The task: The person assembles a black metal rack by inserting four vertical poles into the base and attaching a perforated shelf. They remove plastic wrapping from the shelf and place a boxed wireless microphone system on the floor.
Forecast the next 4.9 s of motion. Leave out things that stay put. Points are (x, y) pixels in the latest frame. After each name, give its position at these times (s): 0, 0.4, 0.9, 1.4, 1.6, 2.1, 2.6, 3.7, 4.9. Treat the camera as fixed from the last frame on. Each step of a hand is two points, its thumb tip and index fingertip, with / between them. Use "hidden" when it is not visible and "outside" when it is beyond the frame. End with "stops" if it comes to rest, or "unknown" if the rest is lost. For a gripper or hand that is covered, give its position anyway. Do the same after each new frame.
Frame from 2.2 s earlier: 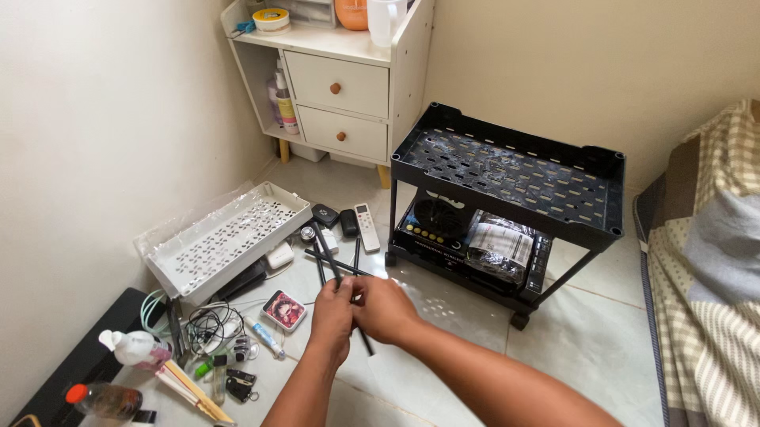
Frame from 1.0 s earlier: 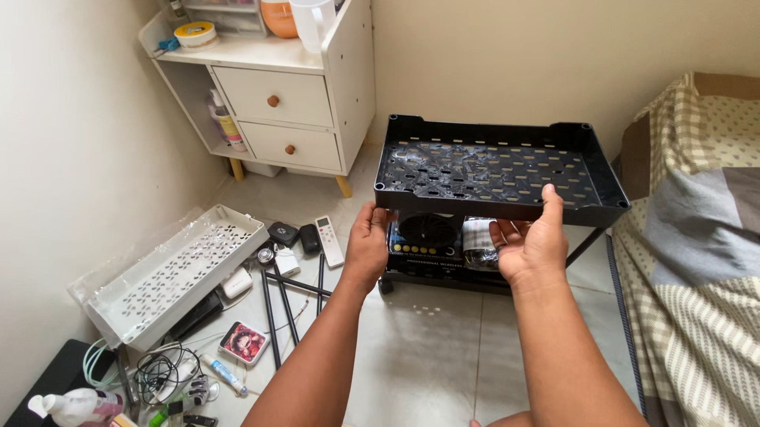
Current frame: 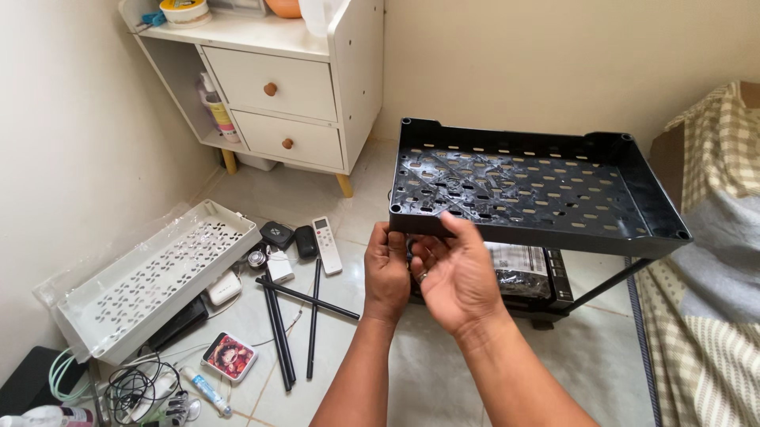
black perforated shelf tray: (528, 190) (536, 197) (558, 197) (553, 208) (560, 205) (594, 226) stops
black wheeled rack base with upright poles: (511, 285) (499, 298) (510, 302) (508, 312) (498, 303) (508, 310) stops
black portable speaker: (438, 254) (438, 254) (438, 254) (438, 254) (438, 254) (438, 254) (479, 257) (469, 285) (368, 396)
left hand: (397, 227)/(408, 232) (402, 236)/(413, 235) (406, 241)/(414, 241) (404, 246)/(411, 247) (403, 246)/(410, 244) (395, 271)/(389, 268) (457, 254)/(433, 213) (395, 294)/(394, 279) (345, 271)/(350, 256)
right hand: (451, 220)/(431, 222) (472, 261)/(432, 242) (483, 251)/(439, 229) (458, 255)/(433, 235) (430, 267)/(418, 252) (468, 254)/(508, 253) (480, 242)/(490, 264) (490, 262)/(493, 246) (369, 356)/(383, 342)

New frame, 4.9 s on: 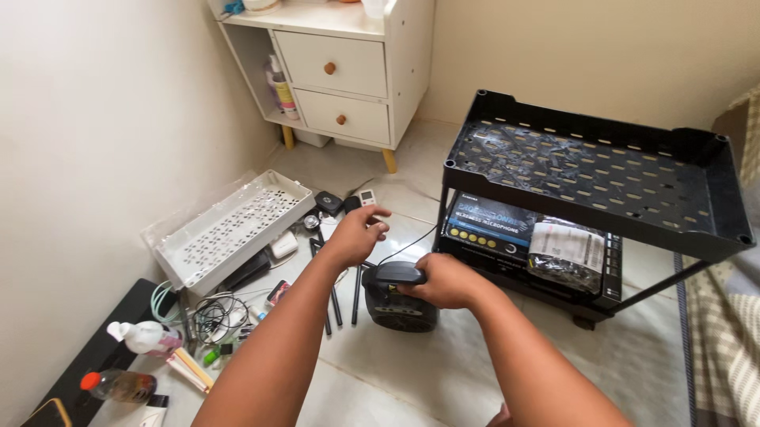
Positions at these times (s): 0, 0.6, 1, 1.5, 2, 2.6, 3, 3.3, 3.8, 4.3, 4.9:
black perforated shelf tray: (588, 176) (588, 176) (588, 176) (588, 176) (609, 157) (578, 137) (563, 162) (571, 145) (578, 138) (588, 131) (547, 119)
black wheeled rack base with upright poles: (525, 259) (525, 259) (525, 259) (525, 259) (533, 251) (522, 237) (517, 256) (525, 244) (516, 239) (516, 233) (500, 213)
black portable speaker: (400, 299) (363, 291) stops
left hand: (384, 225)/(389, 214) (419, 208)/(408, 189) (435, 267)/(435, 267) (321, 203)/(334, 206) (277, 222)/(265, 227) (445, 213)/(445, 208) (446, 234)/(445, 230) (443, 238)/(449, 225) (452, 230)/(449, 230) (440, 229)/(442, 225) (407, 200)/(395, 174)
right hand: (401, 292)/(414, 285) (430, 278)/(433, 264) (507, 213)/(500, 213) (538, 180)/(512, 185) (535, 176)/(513, 183) (474, 249)/(476, 236) (461, 227)/(464, 226) (453, 227)/(463, 225) (509, 197)/(497, 196) (521, 172)/(493, 179) (643, 179)/(605, 190)

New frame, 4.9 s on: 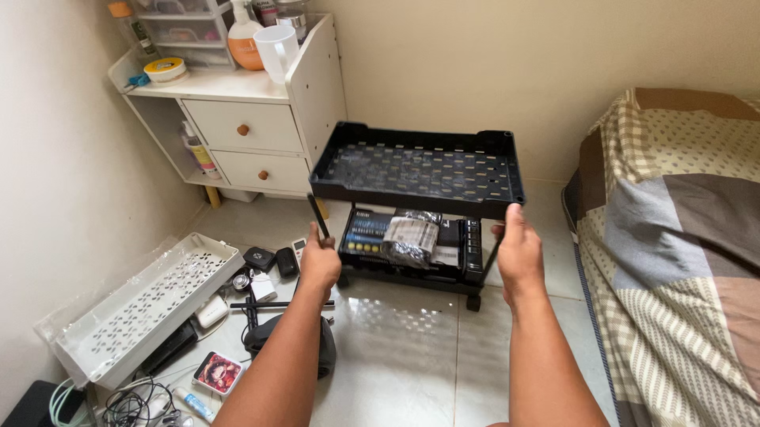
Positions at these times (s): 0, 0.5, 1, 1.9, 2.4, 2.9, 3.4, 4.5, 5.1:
black perforated shelf tray: (418, 168) (384, 174) (384, 184) (399, 181) (394, 171) (393, 174) (419, 176) (424, 199) (422, 196)
black wheeled rack base with upright poles: (411, 249) (370, 251) (363, 259) (375, 256) (381, 255) (392, 269) (405, 260) (406, 281) (414, 277)
left hand: (329, 246)/(316, 221) (409, 264)/(408, 256) (398, 281)/(395, 272) (401, 280)/(397, 267) (387, 277)/(389, 267) (367, 270)/(371, 262) (402, 284)/(381, 261) (391, 299)/(388, 296) (392, 303)/(391, 298)
right hand: (516, 206)/(493, 217) (432, 260)/(432, 256) (409, 278)/(413, 273) (404, 264)/(399, 255) (433, 304)/(439, 308) (477, 219)/(452, 237) (414, 287)/(398, 274) (422, 299)/(430, 297) (495, 197)/(507, 168)

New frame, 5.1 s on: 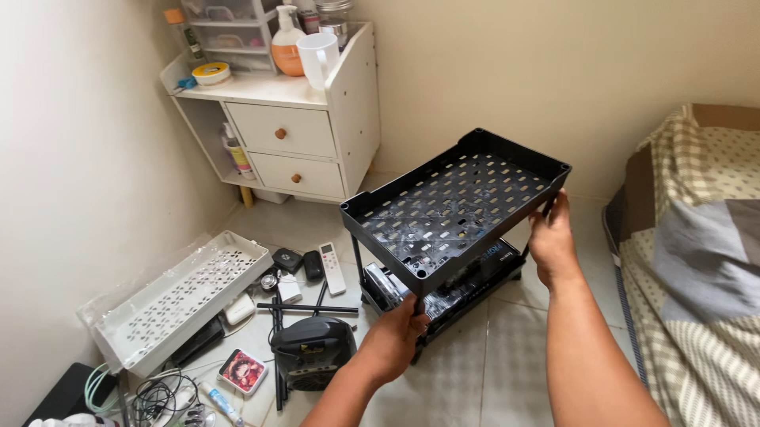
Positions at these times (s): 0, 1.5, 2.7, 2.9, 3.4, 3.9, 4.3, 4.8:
black perforated shelf tray: (455, 208) (417, 206) (478, 189) (477, 184) (477, 190) (475, 183) stops
black wheeled rack base with upright poles: (442, 291) (399, 278) (446, 287) (449, 286) (444, 287) (437, 270) (436, 262) (443, 274)
left hand: (420, 318)/(419, 313) (459, 321)/(457, 320) (419, 302)/(426, 283) (417, 296)/(426, 279) (419, 290)/(429, 273) (441, 297)/(445, 287) (451, 296)/(454, 283) (407, 203)/(443, 209)
right hand: (532, 212)/(547, 183) (472, 302)/(480, 303) (452, 282)/(460, 276) (448, 274)/(454, 261) (441, 283)/(431, 273) (483, 224)/(473, 238) (496, 223)/(485, 228) (517, 230)/(488, 233)

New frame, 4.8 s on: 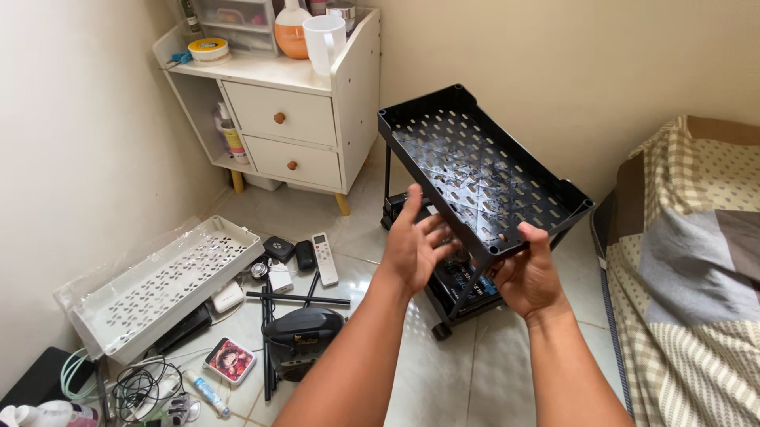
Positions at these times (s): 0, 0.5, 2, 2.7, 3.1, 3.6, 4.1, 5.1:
black perforated shelf tray: (481, 173) (476, 165) (450, 171) (434, 168) (430, 173) (424, 177) (427, 189) (437, 191)
black wheeled rack base with upright poles: (445, 267) (438, 244) (435, 277) (423, 263) (411, 267) (417, 292) (414, 299) (421, 297)
left hand: (414, 194)/(447, 202) (467, 220)/(463, 210) (496, 241)/(474, 172) (508, 239)/(509, 226) (490, 246)/(489, 240) (470, 242)/(482, 242) (474, 267)/(512, 236) (381, 268)/(379, 240)
right hand: (522, 226)/(492, 228) (451, 257)/(462, 243) (522, 244)/(511, 245) (476, 261)/(495, 233) (466, 270)/(482, 248) (473, 269)/(475, 272) (456, 274)/(468, 248) (509, 233)/(485, 206)

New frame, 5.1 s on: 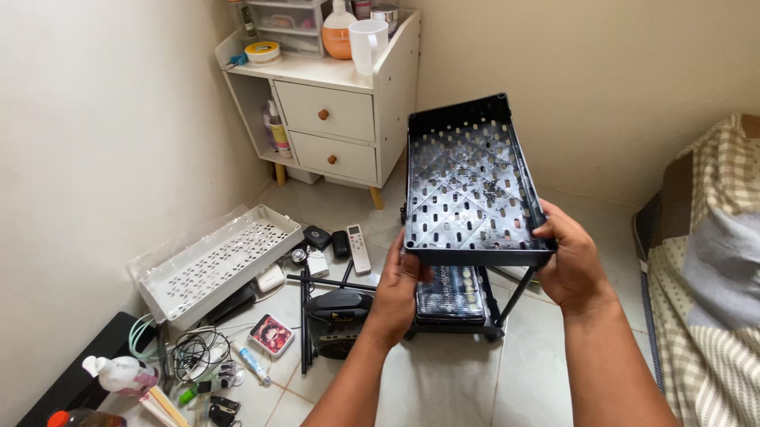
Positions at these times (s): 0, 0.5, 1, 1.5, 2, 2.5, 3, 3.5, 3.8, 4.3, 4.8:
black perforated shelf tray: (470, 184) (505, 195) (493, 176) (475, 193) (467, 196) (494, 184) (501, 170) (568, 144) (538, 151) (444, 194) (261, 201)
black wheeled rack base with upright poles: (451, 285) (464, 278) (452, 279) (437, 261) (440, 290) (445, 270) (455, 260) (465, 249) (469, 268) (521, 277) (498, 267)
left hand: (414, 255)/(412, 230) (451, 276)/(460, 284) (444, 274)/(455, 281) (453, 292)/(463, 283) (464, 290)/(446, 263) (499, 271)/(476, 261) (542, 245)/(511, 247) (630, 212)/(581, 222) (567, 237)/(528, 233) (468, 311)/(433, 310) (325, 263)/(307, 274)
right hand: (541, 226)/(518, 200) (548, 192)/(537, 207) (546, 205)/(529, 188) (559, 161)/(555, 173) (425, 286)/(422, 282) (433, 263)/(445, 242) (471, 246)/(492, 231) (460, 248)/(471, 248) (478, 250)/(477, 260) (623, 249)/(615, 255) (602, 255)/(621, 242)

